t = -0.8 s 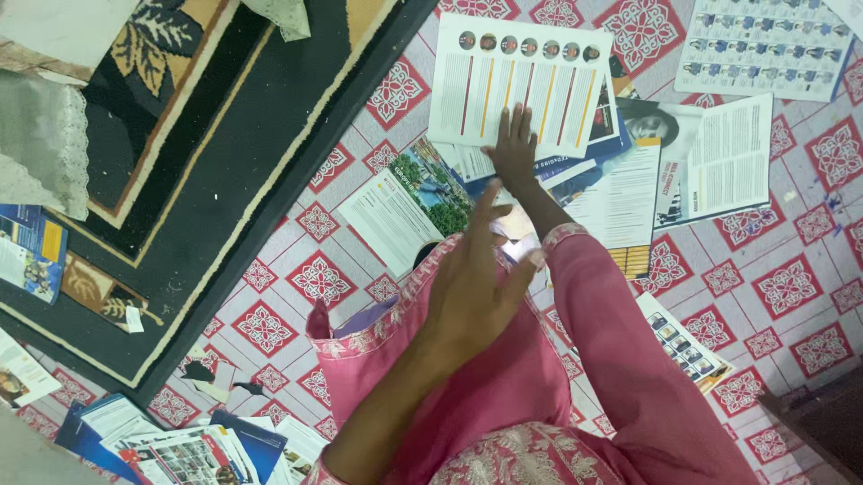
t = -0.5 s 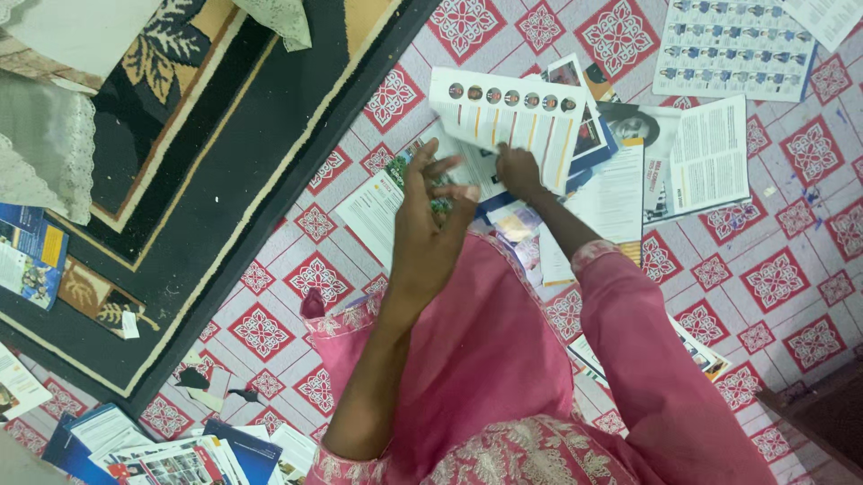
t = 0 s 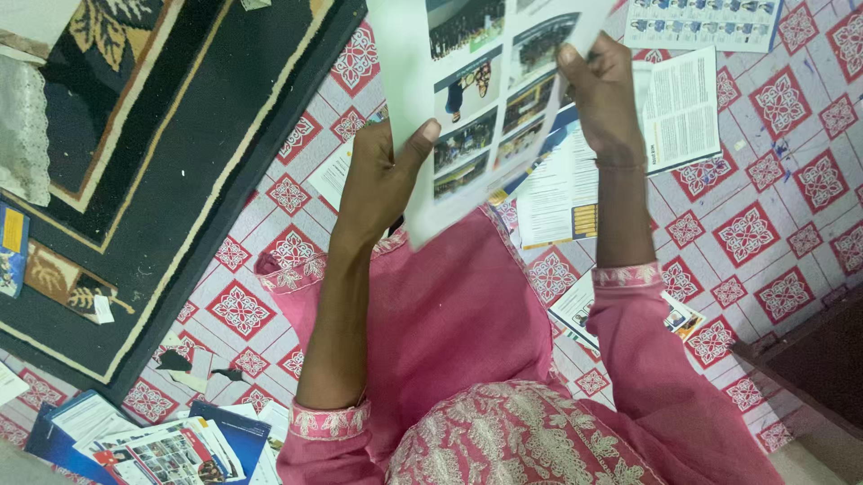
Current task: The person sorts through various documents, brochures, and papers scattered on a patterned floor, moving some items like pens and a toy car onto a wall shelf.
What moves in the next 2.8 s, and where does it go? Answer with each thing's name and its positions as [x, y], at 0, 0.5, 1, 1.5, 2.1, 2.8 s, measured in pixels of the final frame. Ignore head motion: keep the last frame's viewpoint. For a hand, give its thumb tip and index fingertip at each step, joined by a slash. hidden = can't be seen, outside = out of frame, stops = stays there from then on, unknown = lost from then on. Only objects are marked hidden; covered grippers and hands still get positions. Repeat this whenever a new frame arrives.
white sheet with round portraits and event photos: [479, 94] [359, 118] [347, 111] [461, 105] [433, 77] outside
blue and white sheet with portrait grid: [521, 79] [504, 90] [571, 48] [607, 15] [525, 127] [575, 33]
left hand: [437, 131]/[436, 143] [337, 133]/[357, 129] [320, 136]/[350, 135] [417, 140]/[454, 144] [447, 152]/[473, 150] [461, 77]/[469, 64]
right hand: [567, 52]/[552, 45] [489, 176]/[480, 132] [578, 79]/[585, 69] [594, 51]/[593, 33] [576, 75]/[575, 56] [635, 76]/[644, 47]

